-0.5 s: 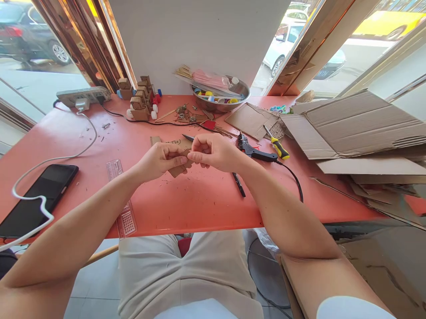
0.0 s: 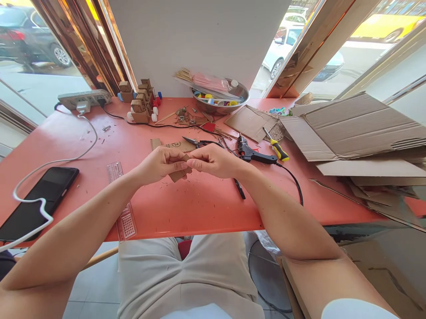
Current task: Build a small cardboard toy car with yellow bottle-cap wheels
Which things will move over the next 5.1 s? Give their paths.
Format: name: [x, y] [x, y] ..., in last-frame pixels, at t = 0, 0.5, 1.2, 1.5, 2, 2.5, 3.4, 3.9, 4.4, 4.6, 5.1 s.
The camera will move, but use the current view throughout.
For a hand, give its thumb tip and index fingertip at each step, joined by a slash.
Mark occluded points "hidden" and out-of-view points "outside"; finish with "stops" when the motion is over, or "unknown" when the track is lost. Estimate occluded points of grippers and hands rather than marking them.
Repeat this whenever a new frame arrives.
small folded cardboard piece: [178, 168] [180, 170] [179, 155] [180, 156] [184, 158] [186, 159] [185, 159] [186, 159] [185, 155] [180, 143] [160, 135]
left hand: [201, 170]/[190, 171] [200, 174]/[190, 174] [178, 162]/[181, 154] [182, 166]/[185, 154] [181, 166]/[181, 151] [183, 167]/[184, 155] [182, 166]/[181, 155] [181, 166]/[179, 157] [181, 161]/[178, 149] [183, 153]/[175, 139] [168, 137]/[162, 139]
right hand: [182, 165]/[198, 171] [184, 161]/[198, 172] [182, 162]/[175, 146] [185, 163]/[174, 149] [184, 161]/[185, 153] [191, 163]/[187, 154] [189, 163]/[187, 155] [192, 163]/[187, 155] [191, 160]/[187, 152] [186, 152]/[185, 142] [191, 158]/[185, 161]

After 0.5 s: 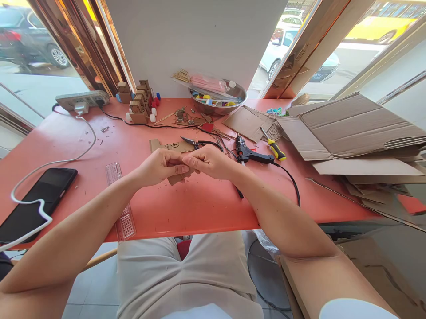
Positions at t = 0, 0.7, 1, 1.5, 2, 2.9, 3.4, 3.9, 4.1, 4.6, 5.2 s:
small folded cardboard piece: [178, 170] [178, 155] [179, 156] [183, 159] [185, 159] [184, 160] [184, 160] [184, 155] [179, 144] [159, 136] [165, 141]
left hand: [199, 174]/[189, 174] [176, 162]/[180, 155] [181, 167]/[183, 154] [180, 166]/[180, 152] [182, 168]/[183, 156] [181, 167]/[180, 155] [180, 166]/[178, 157] [180, 161]/[176, 150] [182, 153]/[174, 140] [167, 138]/[160, 140] [176, 146]/[164, 149]
right hand: [183, 162]/[197, 172] [181, 163]/[174, 147] [184, 164]/[173, 150] [183, 162]/[183, 154] [190, 163]/[186, 155] [188, 163]/[186, 155] [191, 163]/[186, 155] [190, 161]/[186, 153] [185, 153]/[184, 143] [190, 159]/[183, 162] [221, 122]/[220, 129]

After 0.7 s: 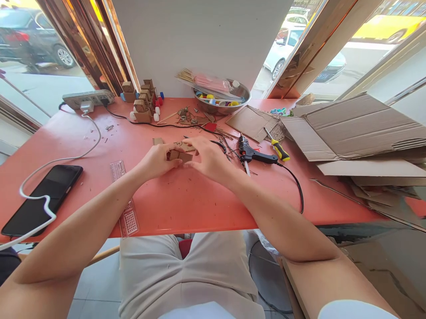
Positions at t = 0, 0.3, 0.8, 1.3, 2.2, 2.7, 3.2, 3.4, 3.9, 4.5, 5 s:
small folded cardboard piece: [181, 154] [182, 155] [186, 158] [187, 158] [187, 159] [187, 159] [187, 154] [182, 143] [162, 135] [169, 140] [171, 142]
left hand: [179, 161]/[183, 154] [184, 166]/[186, 153] [183, 165]/[182, 151] [185, 167]/[186, 155] [184, 165]/[183, 155] [183, 165]/[181, 156] [183, 160]/[179, 149] [185, 152]/[177, 139] [171, 137]/[164, 138] [179, 145]/[168, 147] [179, 144]/[168, 150]
right hand: [183, 161]/[177, 146] [187, 163]/[176, 149] [186, 161]/[186, 153] [192, 163]/[189, 154] [191, 162]/[189, 154] [194, 162]/[188, 154] [192, 160]/[189, 152] [188, 152]/[187, 142] [193, 158]/[186, 161] [225, 121]/[223, 129] [195, 159]/[188, 165]

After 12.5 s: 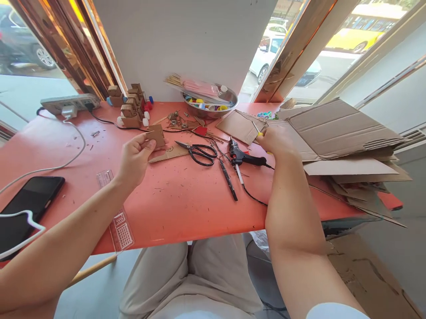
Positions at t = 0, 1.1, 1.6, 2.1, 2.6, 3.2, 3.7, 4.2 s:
small folded cardboard piece: [155, 137] [149, 132] [148, 131] [148, 130] [147, 129] stops
yellow and black screwdriver: [262, 137] [179, 156] [177, 157] [177, 161] stops
left hand: [158, 139]/[156, 139] [154, 136]/[158, 136] [155, 136]/[157, 136] [154, 137]/[162, 139] [149, 134]/[160, 136] [148, 136]/[158, 132] stops
right hand: [251, 136]/[250, 137] [177, 161]/[171, 157] [178, 163]/[172, 152] [176, 166]/[170, 160] [173, 165]/[167, 161] stops

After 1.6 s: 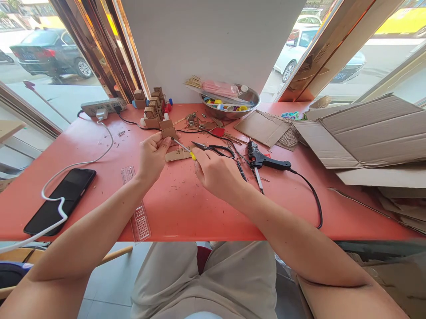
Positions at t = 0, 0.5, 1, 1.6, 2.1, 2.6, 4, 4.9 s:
small folded cardboard piece: [167, 131] [168, 130] [166, 129] [165, 128] [166, 127] [165, 126] [175, 127] [180, 143]
right hand: [195, 163]/[188, 151] [192, 166]/[187, 159] [190, 164]/[183, 160] [188, 165]/[182, 162] [189, 164]/[183, 163] [187, 163]/[185, 163] [173, 161]/[182, 169] [188, 154]/[186, 157]

